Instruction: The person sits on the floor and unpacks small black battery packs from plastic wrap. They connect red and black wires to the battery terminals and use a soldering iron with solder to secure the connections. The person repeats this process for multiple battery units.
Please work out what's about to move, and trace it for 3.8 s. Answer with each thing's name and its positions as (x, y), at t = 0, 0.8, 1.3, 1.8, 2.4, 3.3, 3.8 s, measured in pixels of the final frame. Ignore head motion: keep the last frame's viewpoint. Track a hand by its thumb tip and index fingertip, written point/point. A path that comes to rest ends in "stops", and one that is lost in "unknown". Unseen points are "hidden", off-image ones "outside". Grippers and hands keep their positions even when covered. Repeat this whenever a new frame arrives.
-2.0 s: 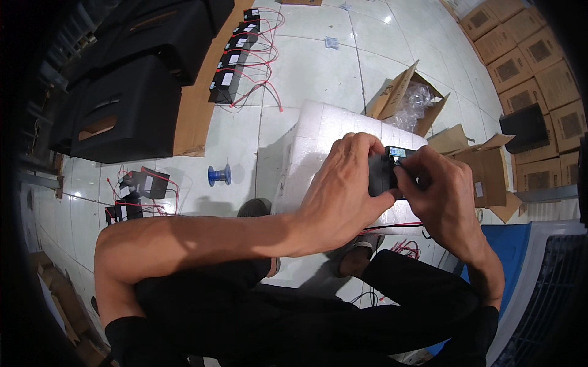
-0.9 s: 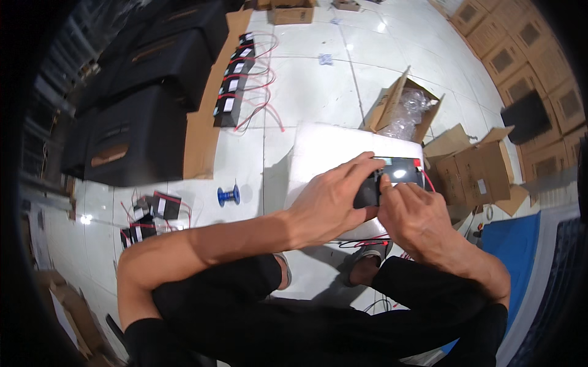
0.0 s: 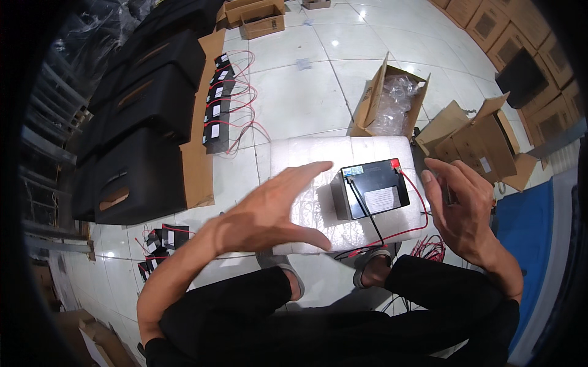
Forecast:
blue solder spool: hidden (239, 215) (152, 177) (141, 146) (282, 128) (354, 134) (363, 135)
teal-handled soldering iron: hidden hidden hidden (465, 210) (452, 221) (509, 153) (464, 172)
left hand: (326, 251)/(329, 163) (238, 221)/(236, 212) (142, 175)/(154, 162) (148, 142)/(150, 129) (292, 114)/(293, 115) (344, 149)/(358, 137) (351, 154)/(370, 136)
right hand: (427, 176)/(431, 163) (483, 131)/(484, 119) (500, 142)/(499, 139) (453, 243)/(453, 241) (453, 226)/(454, 224) (534, 167)/(521, 156) (493, 158)/(481, 165)

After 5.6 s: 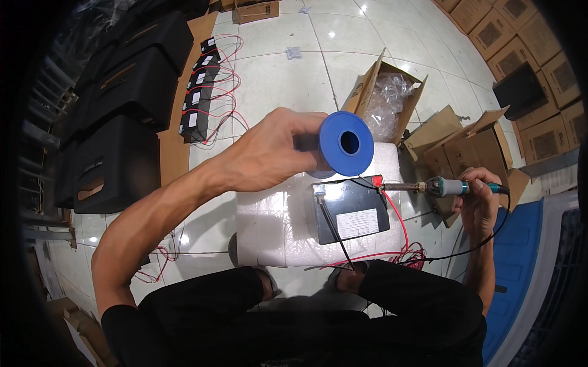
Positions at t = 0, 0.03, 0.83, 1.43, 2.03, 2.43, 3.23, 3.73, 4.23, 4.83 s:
blue solder spool: (344, 144) (343, 140) (345, 142) (346, 150) (346, 155) (348, 160) (349, 159) (350, 158) (340, 141) (340, 143)
left hand: (329, 170)/(348, 146) (329, 169)/(348, 145) (330, 169)/(348, 150) (333, 173)/(351, 157) (333, 177)/(352, 161) (335, 179)/(353, 164) (337, 179)/(354, 163) (337, 178)/(356, 163) (332, 164)/(345, 144) (333, 166)/(345, 146)

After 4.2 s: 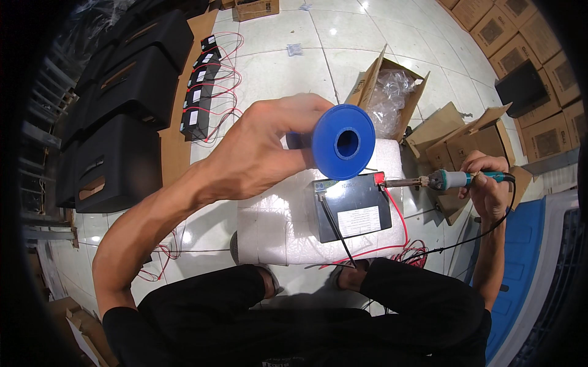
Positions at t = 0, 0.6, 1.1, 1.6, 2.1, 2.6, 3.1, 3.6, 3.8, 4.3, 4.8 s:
blue solder spool: (342, 142) (342, 144) (342, 144) (342, 142) (341, 143) (341, 145) (341, 145) (340, 146) (339, 145) (301, 133) (293, 123)
teal-handled soldering iron: (450, 180) (451, 180) (451, 179) (451, 178) (451, 178) (451, 178) (451, 178) (451, 177) (451, 176) (454, 170) (467, 143)
left hand: (334, 166)/(347, 146) (334, 167)/(347, 147) (334, 168)/(346, 148) (332, 168)/(346, 146) (332, 168)/(345, 147) (331, 168)/(344, 148) (331, 169)/(344, 151) (332, 171)/(345, 151) (330, 169)/(344, 149) (288, 159)/(305, 139) (281, 149)/(291, 129)
right hand: (479, 178)/(467, 171) (480, 178)/(468, 169) (480, 177)/(468, 170) (479, 177)/(468, 170) (480, 177)/(468, 169) (481, 178)/(469, 168) (482, 180)/(469, 169) (482, 179)/(469, 169) (484, 178)/(470, 168) (488, 172)/(474, 163) (496, 148)/(482, 135)

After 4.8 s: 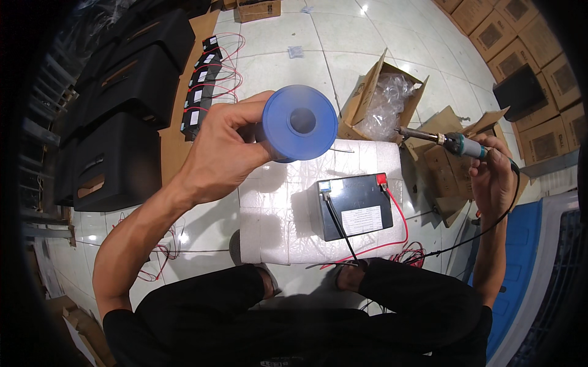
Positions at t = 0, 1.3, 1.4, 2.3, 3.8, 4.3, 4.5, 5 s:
blue solder spool: (298, 124) (277, 125) (275, 122) (281, 140) (283, 170) (283, 171) (283, 173) (284, 177)
teal-handled soldering iron: (465, 146) (455, 135) (454, 117) (437, 146) (410, 189) stops
left hand: (286, 149)/(296, 130) (285, 133)/(284, 118) (281, 130)/(281, 116) (272, 160)/(286, 137) (277, 199)/(286, 169) (277, 199)/(286, 171) (276, 199)/(286, 173) (277, 204)/(288, 176)
right hand: (494, 151)/(480, 138) (491, 142)/(475, 129) (487, 133)/(472, 119) (478, 144)/(458, 138) (451, 182)/(433, 181) stops

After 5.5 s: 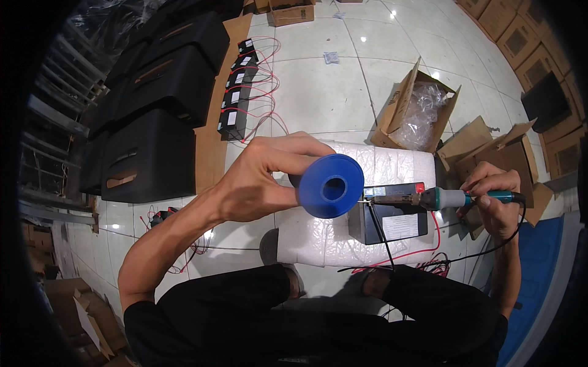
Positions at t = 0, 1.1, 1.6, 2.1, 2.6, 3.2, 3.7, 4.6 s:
blue solder spool: (330, 185) (333, 187) (332, 185) (332, 186) (333, 185) (327, 174) (326, 176) (318, 163)
teal-handled soldering iron: (445, 198) (445, 198) (446, 198) (446, 198) (446, 198) (445, 196) (445, 197) (459, 183)
left hand: (321, 208)/(336, 182) (325, 211)/(338, 183) (325, 209)/(339, 181) (326, 211)/(340, 182) (327, 211)/(340, 183) (319, 197)/(337, 170) (316, 195)/(337, 170) (316, 190)/(327, 157)
right hand: (481, 200)/(469, 193) (482, 198)/(469, 191) (482, 198)/(470, 191) (483, 198)/(469, 191) (482, 197)/(470, 191) (482, 196)/(470, 190) (483, 197)/(470, 189) (496, 185)/(480, 178)

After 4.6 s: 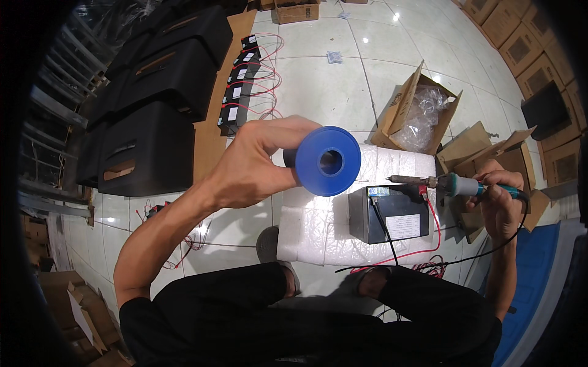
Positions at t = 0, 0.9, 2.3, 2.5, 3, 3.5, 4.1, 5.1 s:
blue solder spool: (326, 161) (237, 202) (244, 225) stops
teal-handled soldering iron: (461, 186) (496, 230) (451, 252) (456, 252) (452, 256) (452, 256) (452, 256) hidden
black battery with white label: (391, 214) (391, 214) (391, 214) (391, 214) (391, 214) (391, 214) (391, 214) (386, 193)
black battery wire: (390, 243) (390, 243) (390, 243) (390, 243) (390, 243) (400, 250) (416, 240) (426, 223)
left hand: (319, 188)/(332, 156) (236, 191)/(237, 193) (297, 255)/(293, 252) (290, 255)/(286, 253) (291, 248)/(289, 248) (292, 249)/(291, 247) (250, 229)/(250, 229) (388, 220)/(366, 162)
right hand: (496, 190)/(481, 182) (510, 249)/(506, 236) (454, 251)/(460, 246) (457, 256)/(462, 251) (451, 230)/(453, 231) (397, 225)/(410, 223) (406, 224)/(418, 223) (415, 174)/(418, 189)

